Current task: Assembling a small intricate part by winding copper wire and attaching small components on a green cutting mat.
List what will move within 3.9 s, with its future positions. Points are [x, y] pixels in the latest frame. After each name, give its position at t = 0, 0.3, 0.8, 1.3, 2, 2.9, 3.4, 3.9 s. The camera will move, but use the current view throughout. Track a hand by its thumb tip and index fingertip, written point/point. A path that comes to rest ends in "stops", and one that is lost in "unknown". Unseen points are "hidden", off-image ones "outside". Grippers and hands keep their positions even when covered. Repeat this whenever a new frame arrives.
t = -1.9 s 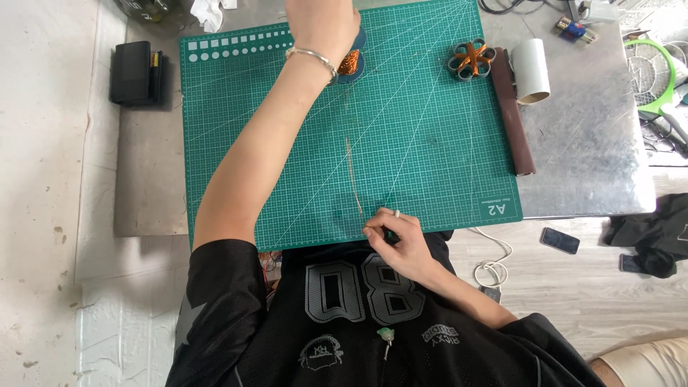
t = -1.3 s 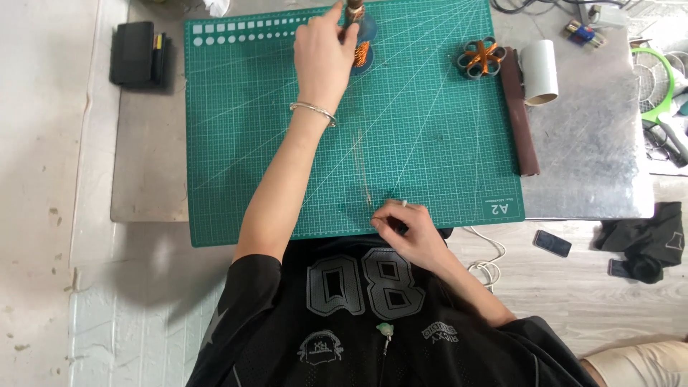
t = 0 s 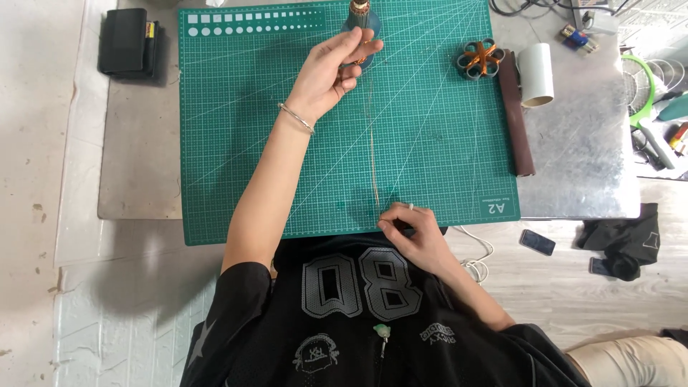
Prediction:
thin copper wire strand: [371, 134] [367, 133] [366, 131] [367, 130] [379, 68] [368, 49] [369, 32] [369, 24]
left hand: [358, 34]/[375, 36] [361, 37]/[375, 36] [366, 38]/[358, 14] [367, 42]/[373, 48] [366, 43]/[374, 48] [353, 41]/[359, 42] [335, 30]/[343, 26] [324, 24]/[334, 24]
right hand: [380, 223]/[380, 230] [378, 224]/[380, 229] [377, 222]/[379, 228] [380, 220]/[377, 219] [409, 56]/[404, 49] [382, 43]/[380, 57] [399, 29]/[393, 41] [410, 18]/[403, 32]

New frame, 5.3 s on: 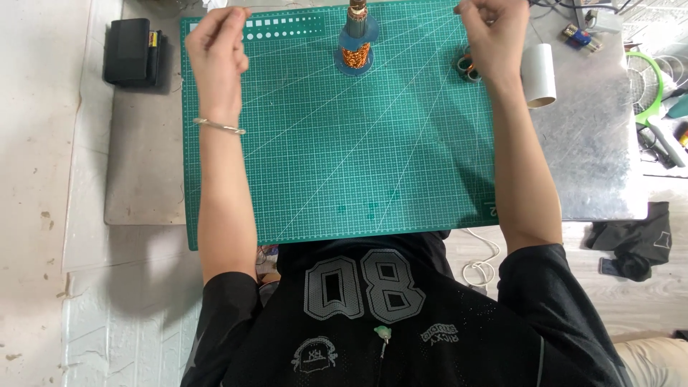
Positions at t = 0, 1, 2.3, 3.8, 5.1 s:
left hand: [240, 12]/[253, 13] [189, 28]/[198, 30] [173, 64]/[181, 67] [110, 47]/[121, 43] [186, 108]/[189, 111]
right hand: outside/[457, 18] [524, 17]/[536, 38] [550, 34]/[546, 51] [526, 67]/[528, 83] [508, 89]/[503, 84]

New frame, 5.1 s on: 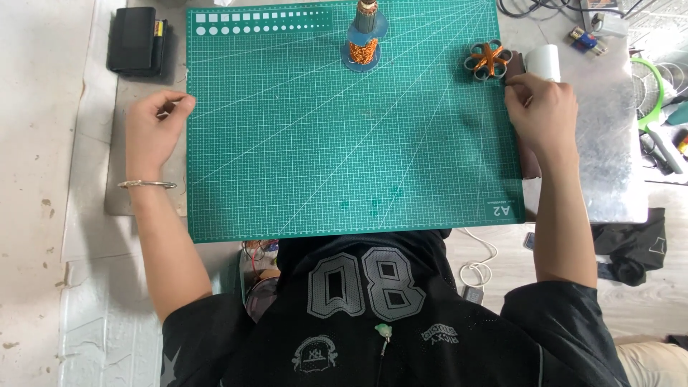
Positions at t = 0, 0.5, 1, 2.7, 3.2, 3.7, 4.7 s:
thin copper wire strand: [367, 12] [365, 12] [389, 35] hidden hidden hidden [359, 95]
left hand: [192, 100]/[194, 103] [229, 23]/[233, 36] [247, 1]/outside unknown
right hand: [514, 90]/[510, 86] [448, 59]/[440, 62] [428, 77]/[423, 81] unknown

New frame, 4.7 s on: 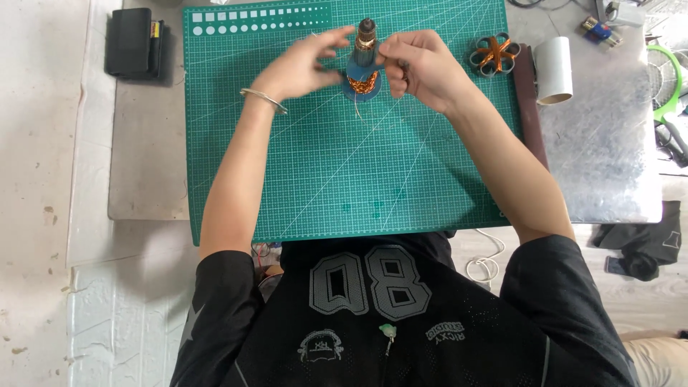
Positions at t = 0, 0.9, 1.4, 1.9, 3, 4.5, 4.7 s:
thin copper wire strand: [360, 108] [369, 53] [367, 95] [376, 95] [373, 113] [357, 48] [359, 47]
left hand: [339, 79]/[354, 24] [365, 36]/[367, 19] [360, 32]/[360, 31] [357, 32]/[362, 22] [357, 38]/[363, 23] [354, 52]/[349, 65] [348, 50]/[344, 62]
right hand: [378, 46]/[379, 66] [378, 35]/[381, 46] [378, 27]/[382, 46] [375, 16]/[376, 39] [374, 33]/[371, 51] [379, 34]/[381, 53] [378, 38]/[381, 52]

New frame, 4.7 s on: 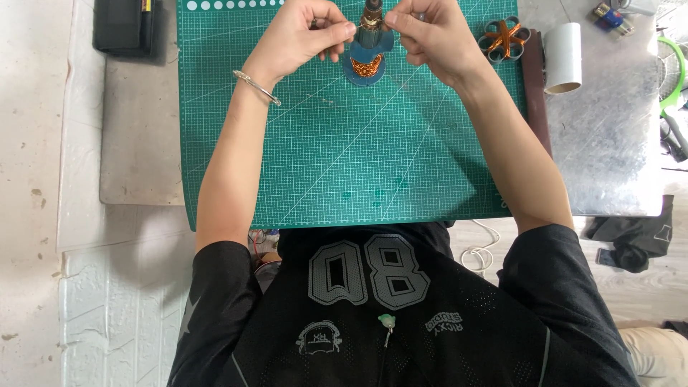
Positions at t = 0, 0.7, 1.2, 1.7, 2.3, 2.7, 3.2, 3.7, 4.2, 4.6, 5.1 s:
thin copper wire strand: [365, 26] [362, 21] [353, 20] [355, 24] [367, 29] [368, 49] [385, 58] [395, 46] [388, 24] stops
left hand: [354, 29]/[349, 42] [341, 20]/[335, 38] [334, 19]/[327, 34] [333, 28]/[325, 45] [352, 29]/[347, 46] [372, 40]/[365, 53] [396, 44]/[386, 58] [406, 70]/[399, 78] [397, 50]/[386, 62] [371, 24]/[361, 25] [364, 21]/[361, 23]
right hand: [387, 17]/[389, 33] [389, 14]/[391, 29] [393, 13]/[394, 27] [396, 16]/[394, 30] [385, 38]/[385, 51] [366, 54]/[366, 68] [361, 59]/[362, 75] [396, 28]/[387, 47] [395, 25]/[392, 37] [404, 15]/[397, 27] [404, 18]/[400, 28]

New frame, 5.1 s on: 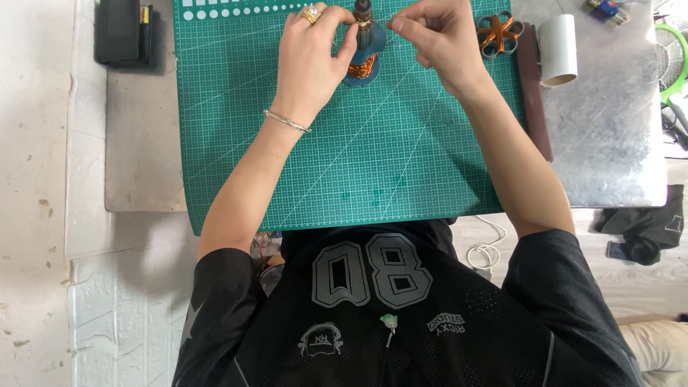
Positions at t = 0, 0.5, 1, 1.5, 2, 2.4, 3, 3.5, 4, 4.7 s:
thin copper wire strand: [374, 24] [375, 31] [364, 35] [361, 32] [363, 31] [365, 29] [358, 23] [360, 28] [369, 29] [360, 25]
left hand: [355, 24]/[351, 27] [358, 34]/[360, 45] [364, 39]/[375, 44] [362, 37]/[368, 61] [364, 36]/[372, 57] [361, 35]/[369, 52] [330, 13]/[341, 35] [346, 10]/[354, 35] outside/[371, 23] [414, 43]/[406, 39]
right hand: [394, 20]/[390, 30] [391, 33]/[384, 39] [366, 84]/[359, 87] [364, 38]/[369, 37] [364, 35]/[364, 39] [374, 26]/[374, 37] [393, 20]/[388, 21] [378, 44]/[368, 36] [374, 52]/[362, 42] [361, 63]/[360, 46]

